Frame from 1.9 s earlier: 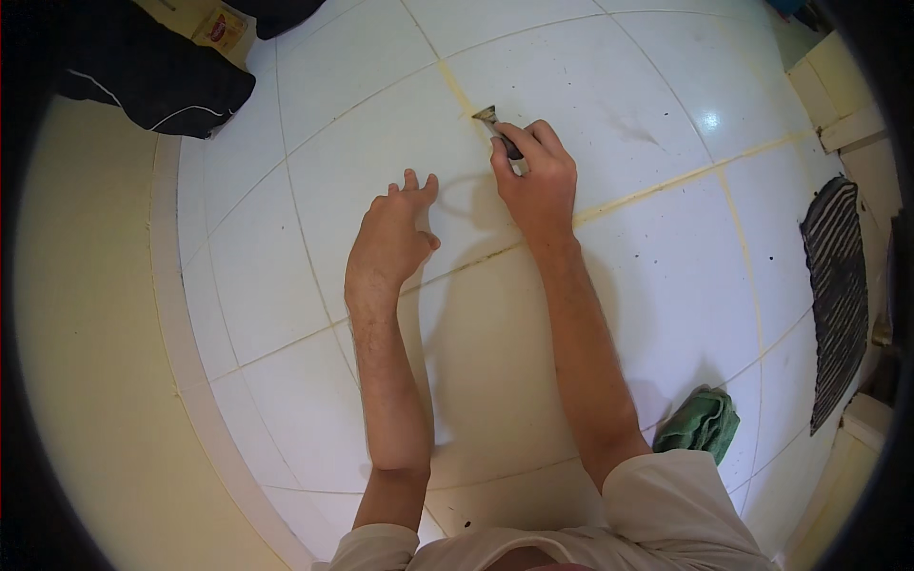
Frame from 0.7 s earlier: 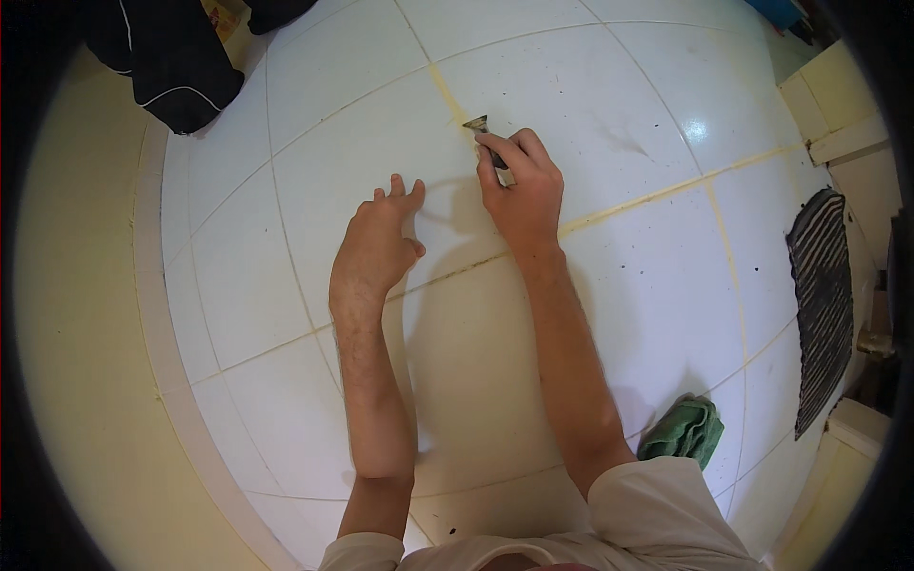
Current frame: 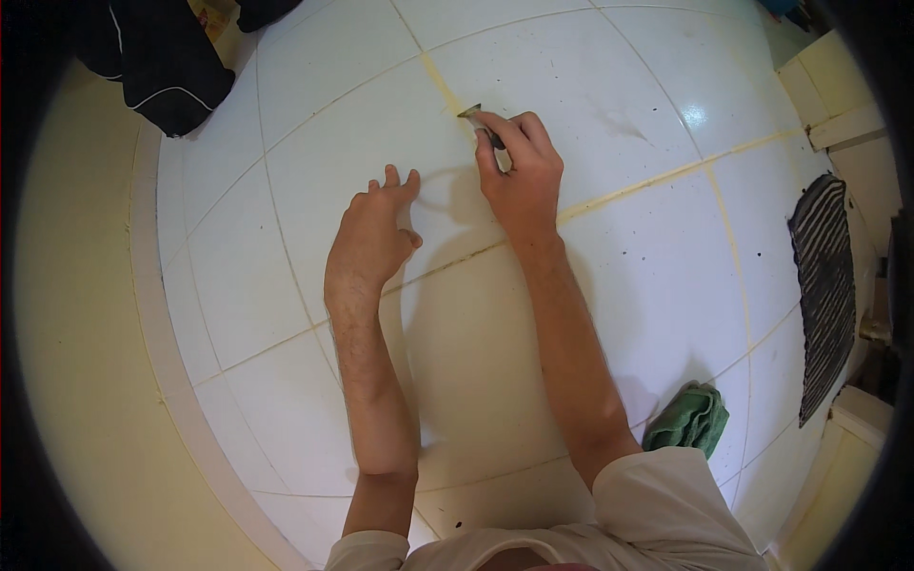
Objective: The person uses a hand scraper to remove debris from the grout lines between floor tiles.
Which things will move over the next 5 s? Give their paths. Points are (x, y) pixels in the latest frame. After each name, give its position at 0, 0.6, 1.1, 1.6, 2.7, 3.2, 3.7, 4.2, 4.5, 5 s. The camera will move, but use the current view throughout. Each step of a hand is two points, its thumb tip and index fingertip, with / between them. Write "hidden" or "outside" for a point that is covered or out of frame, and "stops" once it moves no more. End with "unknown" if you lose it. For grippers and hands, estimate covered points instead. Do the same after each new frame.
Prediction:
metal hand scraper with black handle: (483, 126) (478, 124) (469, 134) (482, 129) (471, 129) (469, 132) (469, 139) (476, 131) (480, 133) (473, 141)
right hand: (481, 141)/(481, 120) (471, 139)/(481, 120) (472, 144)/(466, 123) (472, 132)/(480, 123) (461, 139)/(467, 124) (463, 140)/(470, 130) (464, 143)/(468, 131) (471, 143)/(472, 130) (472, 150)/(474, 126) (467, 148)/(463, 129)

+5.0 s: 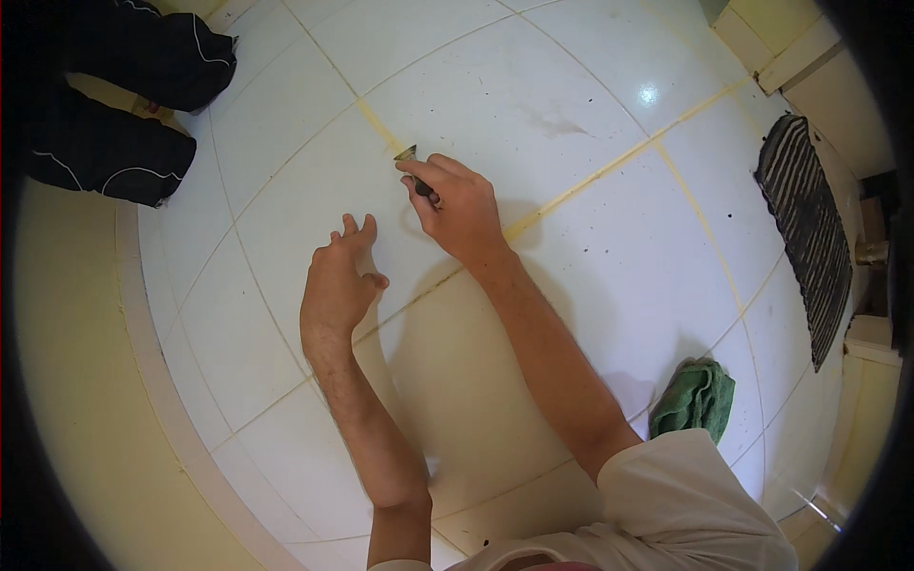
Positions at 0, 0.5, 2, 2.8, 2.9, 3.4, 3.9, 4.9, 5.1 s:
right hand: (412, 184)/(405, 167) (405, 187)/(402, 166) (402, 188)/(403, 163) (397, 195)/(404, 179) (395, 194)/(402, 180) (413, 186)/(412, 170) (416, 182)/(413, 164) (396, 196)/(402, 169) (395, 198)/(400, 172)

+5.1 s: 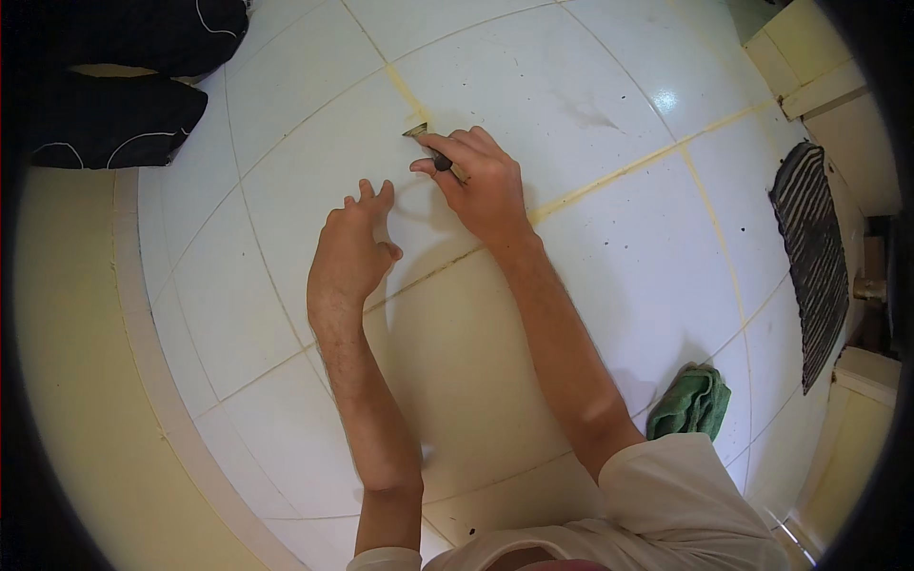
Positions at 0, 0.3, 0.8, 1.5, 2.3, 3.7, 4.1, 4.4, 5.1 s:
metal hand scraper with black handle: (431, 150) (429, 150) (439, 142) (445, 139) (451, 140) (446, 145) (440, 145) stops
right hand: (418, 168)/(427, 142) (419, 169)/(424, 143) (425, 155)/(436, 137) (432, 143)/(444, 134) (437, 141)/(447, 134) (429, 150)/(438, 138) (427, 152)/(436, 140) (431, 147)/(436, 145) (431, 147)/(442, 136)

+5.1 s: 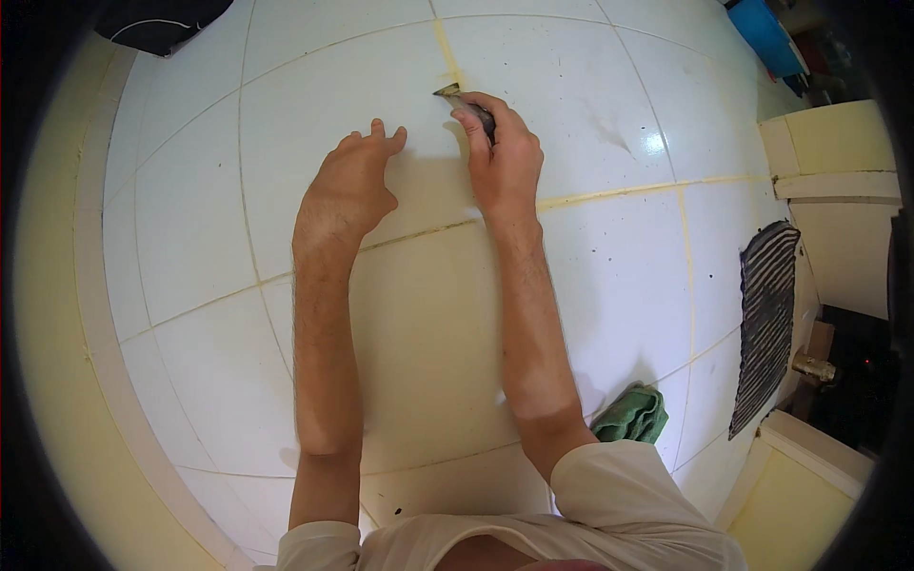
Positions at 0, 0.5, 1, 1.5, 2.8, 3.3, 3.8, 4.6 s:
metal hand scraper with black handle: (468, 107) (470, 108) (466, 108) (469, 109) (501, 105) (488, 103) (485, 101) (480, 97)
right hand: (459, 110)/(471, 104) (449, 114)/(467, 100) (444, 117)/(464, 99) (447, 116)/(466, 98) (500, 107)/(501, 97) (486, 107)/(482, 90) (498, 116)/(486, 94) (494, 123)/(481, 102)

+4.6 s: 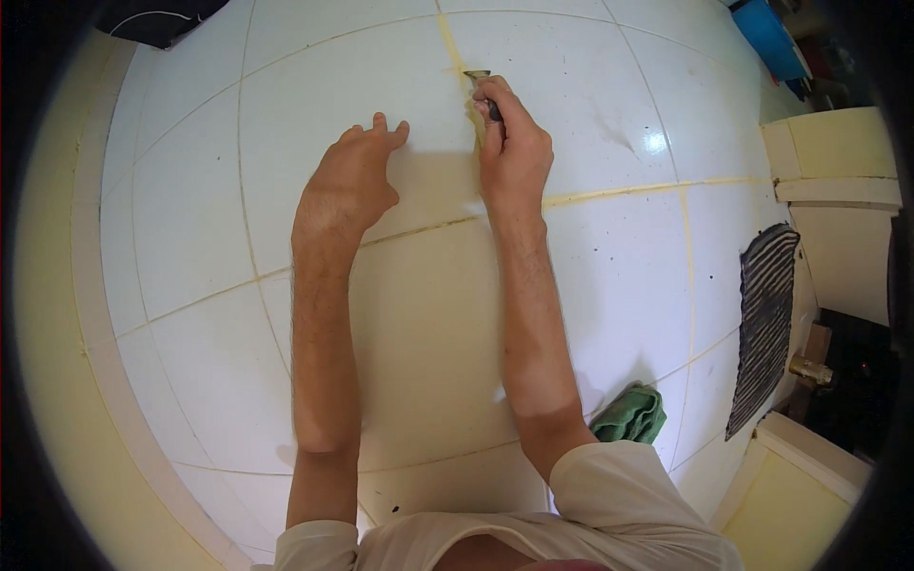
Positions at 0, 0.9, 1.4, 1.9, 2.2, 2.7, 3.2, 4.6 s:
metal hand scraper with black handle: (486, 93) (490, 100) (479, 101) (478, 102) (478, 103) (482, 105) (480, 106) (516, 97)
right hand: (499, 119)/(487, 98) (499, 117)/(491, 90) (485, 113)/(479, 89) (485, 116)/(476, 94) (479, 119)/(471, 96) (481, 120)/(472, 98) (480, 123)/(468, 98) (527, 105)/(545, 78)

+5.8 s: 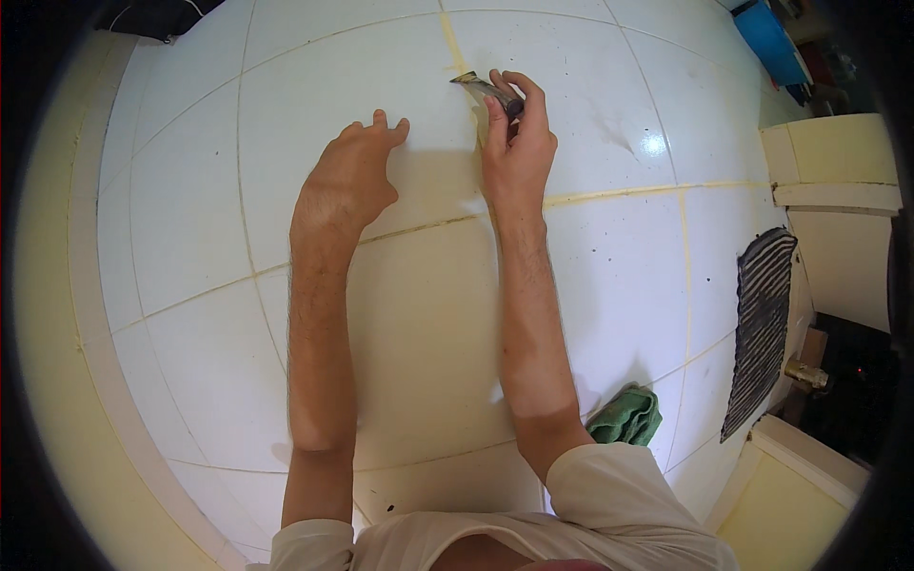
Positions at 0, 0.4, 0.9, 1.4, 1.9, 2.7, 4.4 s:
metal hand scraper with black handle: (490, 91) (485, 87) (467, 89) (470, 89) (456, 87) (480, 87) (499, 93)
right hand: (495, 101)/(501, 84) (492, 101)/(500, 78) (468, 112)/(482, 83) (473, 112)/(483, 84) (469, 113)/(481, 91) (486, 104)/(501, 83) (504, 101)/(496, 90)

